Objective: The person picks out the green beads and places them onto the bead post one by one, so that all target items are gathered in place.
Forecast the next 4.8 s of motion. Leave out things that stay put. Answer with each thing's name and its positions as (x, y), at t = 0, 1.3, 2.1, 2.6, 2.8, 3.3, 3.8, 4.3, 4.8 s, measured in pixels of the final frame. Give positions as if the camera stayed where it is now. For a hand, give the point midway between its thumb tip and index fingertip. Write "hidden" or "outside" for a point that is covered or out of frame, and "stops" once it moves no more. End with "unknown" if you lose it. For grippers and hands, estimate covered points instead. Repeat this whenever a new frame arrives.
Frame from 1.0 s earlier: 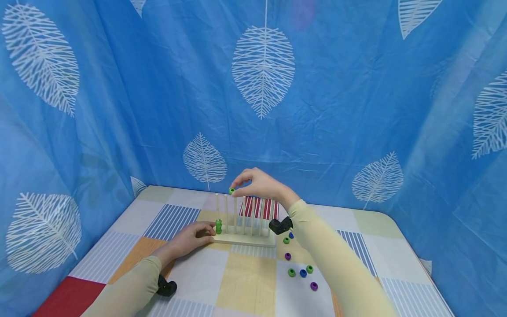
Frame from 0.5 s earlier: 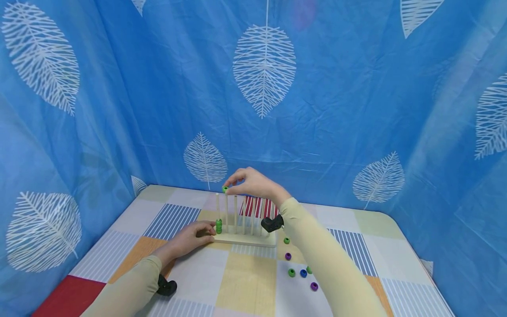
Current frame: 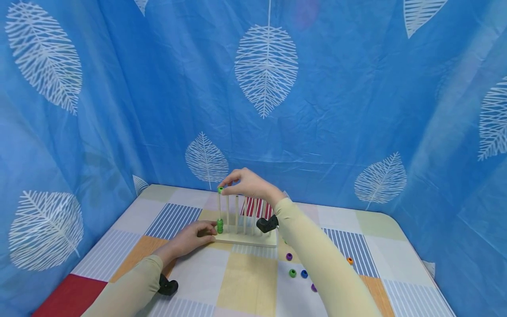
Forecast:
green bead: (220, 189) (220, 218) stops
right hand: (222, 191) (224, 186) (270, 184) (290, 216) (296, 228) (312, 247) (313, 266) stops

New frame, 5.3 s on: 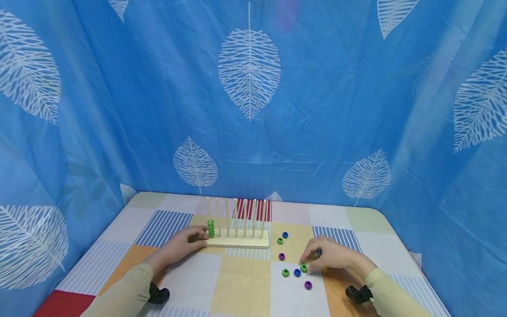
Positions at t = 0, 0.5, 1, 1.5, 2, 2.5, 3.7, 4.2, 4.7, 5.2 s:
green bead: (303, 268) (304, 268) (303, 268) (303, 268) (303, 267) (303, 266) (297, 219) (286, 205) (275, 199) (266, 196)
right hand: (306, 267) (306, 268) (306, 269) (305, 269) (305, 269) (305, 266) (300, 221) (288, 208) (277, 201) (268, 198)

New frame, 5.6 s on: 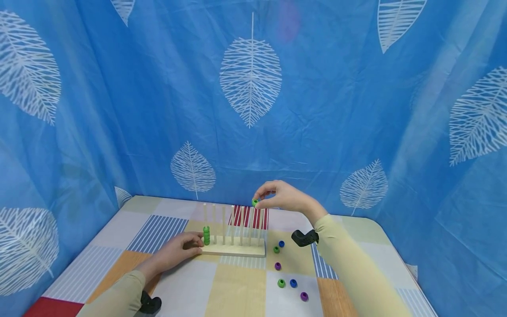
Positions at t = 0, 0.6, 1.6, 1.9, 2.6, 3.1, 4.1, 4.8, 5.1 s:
green bead: (255, 203) (239, 199) (220, 201) (214, 201) (206, 200) (204, 202) (206, 226) stops
right hand: (258, 204) (241, 201) (221, 203) (215, 203) (208, 203) (206, 204) (214, 197) (247, 198) (261, 204)

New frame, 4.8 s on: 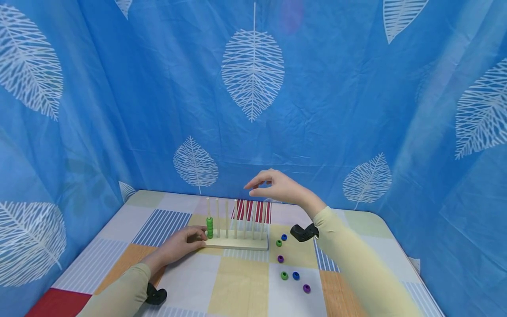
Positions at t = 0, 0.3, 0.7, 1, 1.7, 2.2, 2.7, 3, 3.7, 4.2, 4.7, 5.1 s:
right hand: (250, 192) (264, 198) (277, 212) (282, 224) (284, 242) (283, 245) (282, 247) (282, 250) stops

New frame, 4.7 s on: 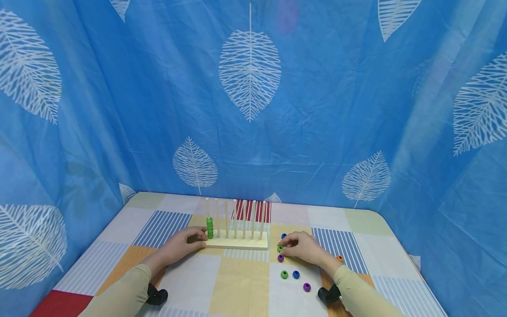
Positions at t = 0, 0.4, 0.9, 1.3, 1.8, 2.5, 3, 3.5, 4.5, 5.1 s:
green bead: (280, 249) (280, 248) (284, 240) (286, 229) (286, 211) (274, 199) (264, 197) (251, 197) (229, 195) (221, 195)
right hand: (282, 250) (282, 251) (286, 243) (288, 233) (288, 214) (277, 201) (266, 200) (253, 199) (231, 197) (222, 197)

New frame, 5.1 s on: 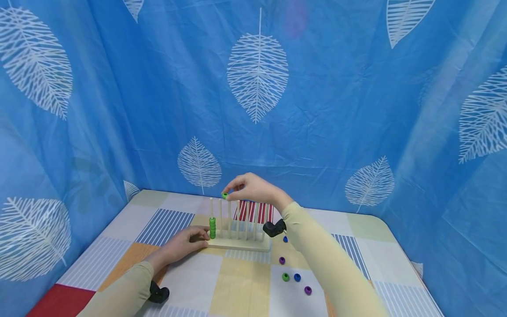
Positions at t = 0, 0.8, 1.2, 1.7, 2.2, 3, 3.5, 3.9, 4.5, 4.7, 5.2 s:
green bead: (225, 195) (215, 195) (211, 196) (210, 197) (211, 203) (212, 216) stops
right hand: (226, 197) (216, 196) (213, 197) (212, 198) (211, 198) (217, 190) (236, 186) (256, 194) (278, 215) (283, 224) (285, 245)

